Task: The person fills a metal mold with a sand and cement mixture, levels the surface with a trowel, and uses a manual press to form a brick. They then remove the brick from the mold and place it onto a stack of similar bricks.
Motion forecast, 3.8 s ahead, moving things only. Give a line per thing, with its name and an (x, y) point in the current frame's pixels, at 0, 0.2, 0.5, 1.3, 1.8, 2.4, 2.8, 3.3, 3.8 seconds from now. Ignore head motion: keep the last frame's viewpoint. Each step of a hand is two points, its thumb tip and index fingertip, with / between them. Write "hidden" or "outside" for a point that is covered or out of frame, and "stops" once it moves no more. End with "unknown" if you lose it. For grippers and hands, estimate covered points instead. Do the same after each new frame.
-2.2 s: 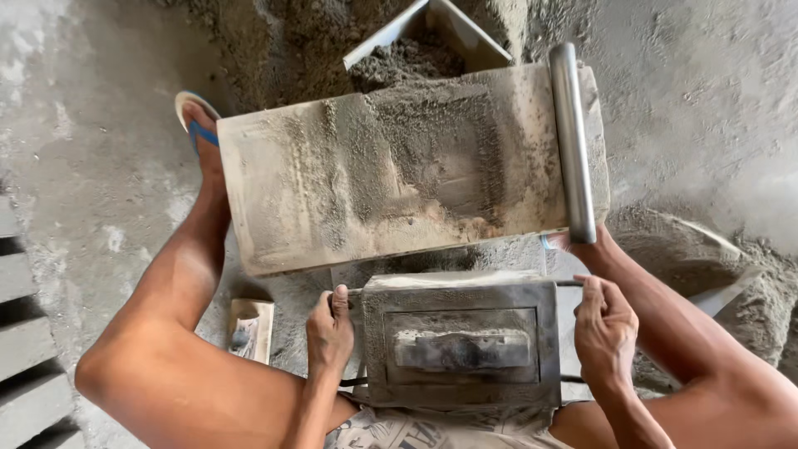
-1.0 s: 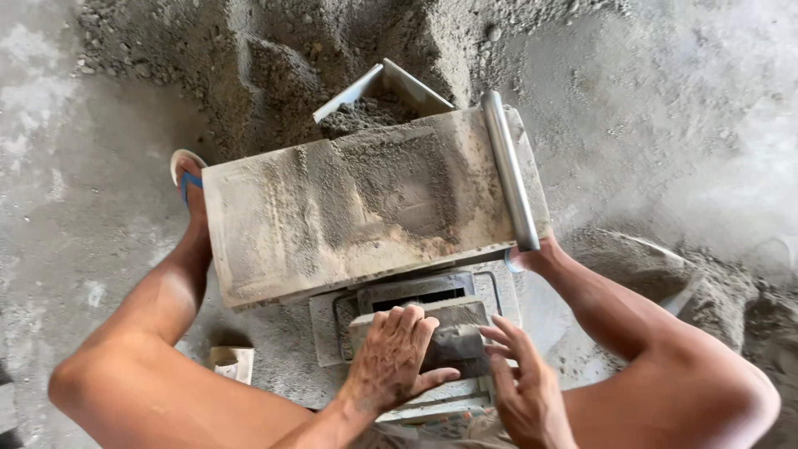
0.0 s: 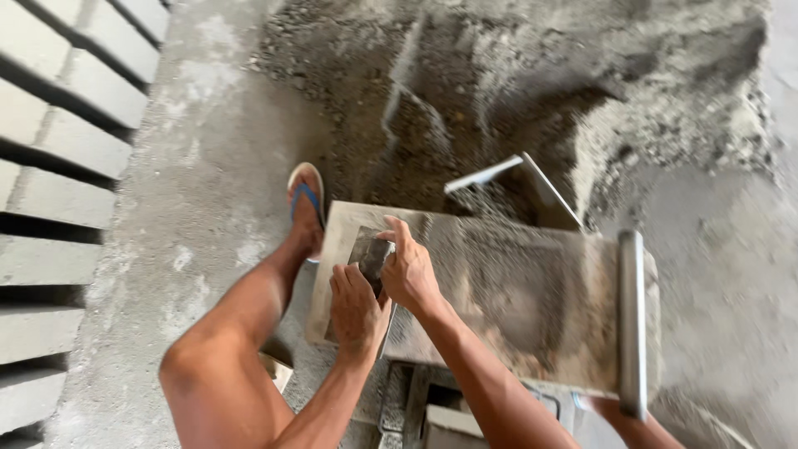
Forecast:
fresh cement brick: (455, 430) (455, 430) (455, 430) (498, 394) hidden outside outside hidden outside
left hand: (391, 291)/(359, 280) (380, 279)/(343, 268) (396, 336)/(388, 327) (412, 313)/(441, 325) unknown
right hand: (396, 264)/(386, 225) (380, 250)/(365, 215) (535, 350)/(525, 356) (597, 366)/(553, 375) unknown

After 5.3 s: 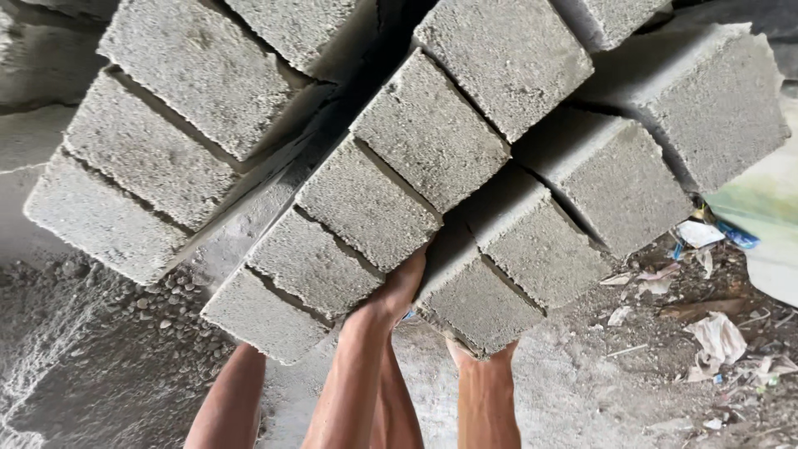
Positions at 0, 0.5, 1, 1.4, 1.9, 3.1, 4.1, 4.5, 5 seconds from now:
black riveted base plate: hidden (410, 376) hidden hidden hidden outside outside stops
left hand: (306, 280)/(332, 279) (336, 314)/(341, 275) unknown
right hand: (514, 315)/(487, 298) (410, 384)/(433, 357) unknown

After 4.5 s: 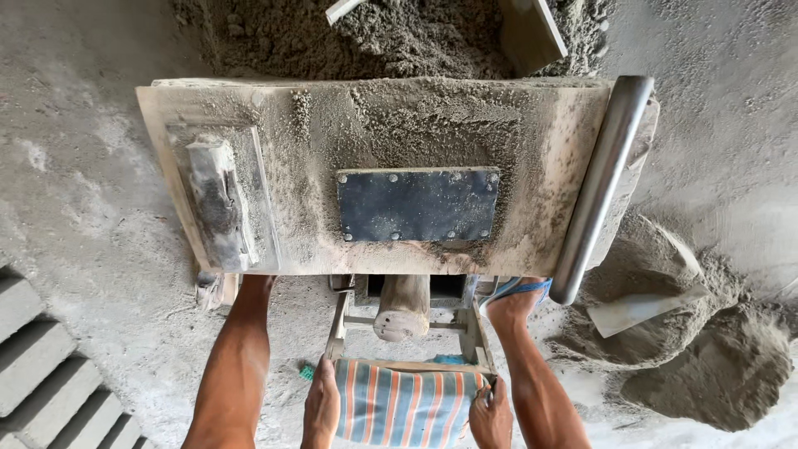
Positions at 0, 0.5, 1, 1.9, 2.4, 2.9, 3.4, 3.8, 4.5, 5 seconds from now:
metal brick mold with handles: (409, 289) (409, 289) (409, 289) (409, 289) (419, 260) (420, 340) (426, 200) (436, 177) stops
flat metal scraper: (345, 9) (345, 9) (345, 9) (345, 9) (345, 9) (345, 9) (345, 9) (345, 9) outside outside
flat metal scraper: (534, 34) (534, 34) (534, 34) (534, 34) (534, 34) (534, 34) (534, 34) (534, 34) outside outside
wooden stool with striped cushion: (405, 403) (410, 401) (406, 386) (401, 362) (401, 362) hidden hidden hidden hidden hidden
left hand: (324, 364)/(324, 358) (270, 236)/(278, 220) (403, 316)/(415, 314) (341, 385)/(354, 372) (332, 245)/(317, 244) (282, 317)/(298, 328) (235, 171)/(257, 184) (254, 20)/outside outside outside
right hand: (485, 392)/(485, 385) (493, 395)/(519, 376) (486, 310)/(463, 301) (492, 395)/(490, 390) (505, 272)/(517, 253) (553, 354)/(541, 378) (621, 219)/(577, 218) (699, 97)/(691, 71) outside outside

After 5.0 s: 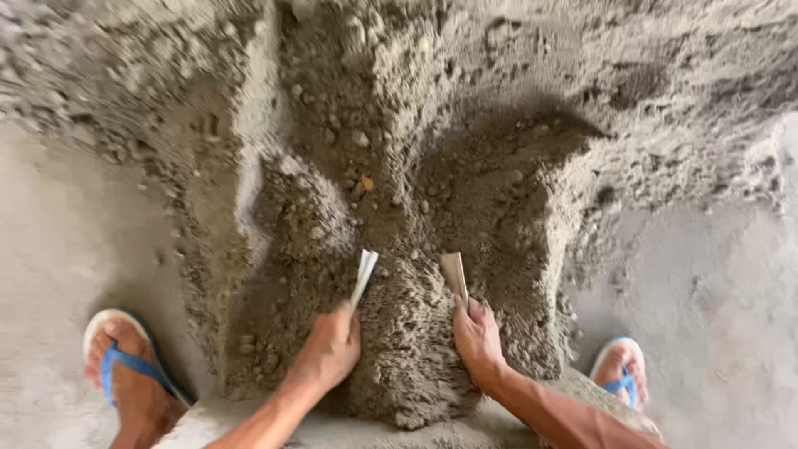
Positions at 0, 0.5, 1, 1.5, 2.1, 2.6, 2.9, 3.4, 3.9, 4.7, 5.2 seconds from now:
flat metal scraper: (359, 289) (391, 330) outside outside outside outside outside outside outside outside (449, 294)
flat metal scraper: (458, 287) (566, 315) outside outside outside outside outside outside outside outside (516, 282)
left hand: (362, 330)/(363, 332) (388, 444)/(384, 401) outside outside outside outside outside outside outside outside (427, 339)/(425, 311)
right hand: (467, 312)/(459, 320) (566, 370)/(541, 374) outside outside outside outside outside outside outside outside (544, 338)/(548, 306)

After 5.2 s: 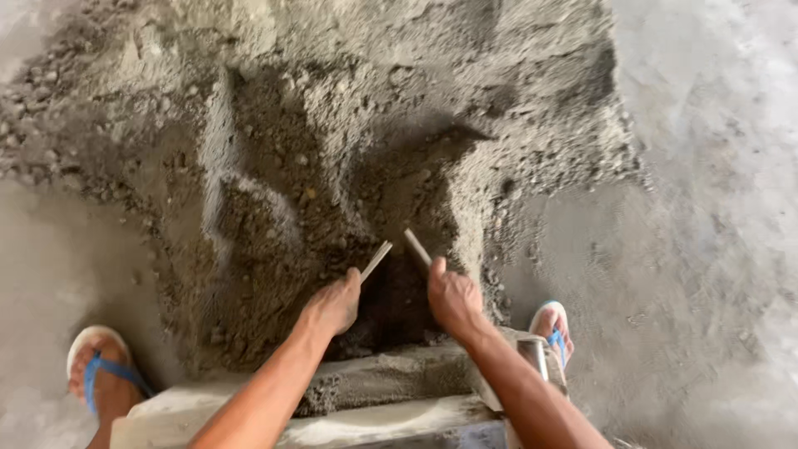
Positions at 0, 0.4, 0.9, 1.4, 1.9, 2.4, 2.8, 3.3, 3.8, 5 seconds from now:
metal brick mold with handles: (418, 434) (418, 434) outside outside stops
steel pipe: (534, 368) (534, 368) (534, 368) (534, 368) (534, 368) (534, 368) (534, 368) (532, 438) outside outside
flat metal scraper: (369, 268) (342, 293) stops
flat metal scraper: (423, 256) (432, 277) stops
left hand: (353, 302)/(351, 284) (224, 423)/(247, 420) outside outside outside unknown
right hand: (445, 292)/(447, 269) (544, 396)/(537, 379) outside outside outside outside outside outside outside outside

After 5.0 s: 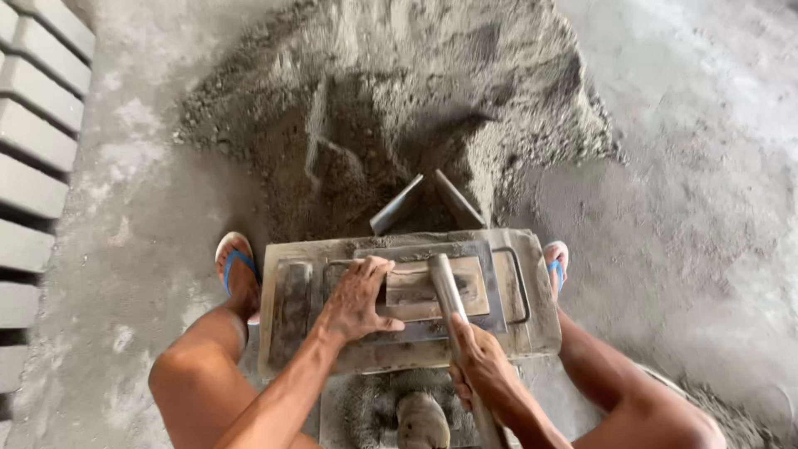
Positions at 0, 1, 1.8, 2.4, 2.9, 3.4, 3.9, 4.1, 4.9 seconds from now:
wooden tamper with block handle: (424, 291) (424, 283) (219, 265) outside (229, 447) (261, 411) hidden hidden hidden
steel pipe: (465, 349) (508, 305) (504, 302) (504, 302) (504, 302) (504, 302) (504, 302) (504, 302) hidden
left hand: (405, 329)/(391, 262) (440, 302)/(446, 257) (241, 289)/(227, 248) outside (314, 262)/(308, 231) (395, 327)/(391, 291) (672, 303)/(665, 266) outside outside
right hand: (457, 313)/(454, 345) (555, 316)/(539, 330) (263, 278)/(233, 240) outside/(161, 444) (410, 307)/(410, 287) (411, 317)/(412, 281) (753, 381)/(759, 372) outside outside

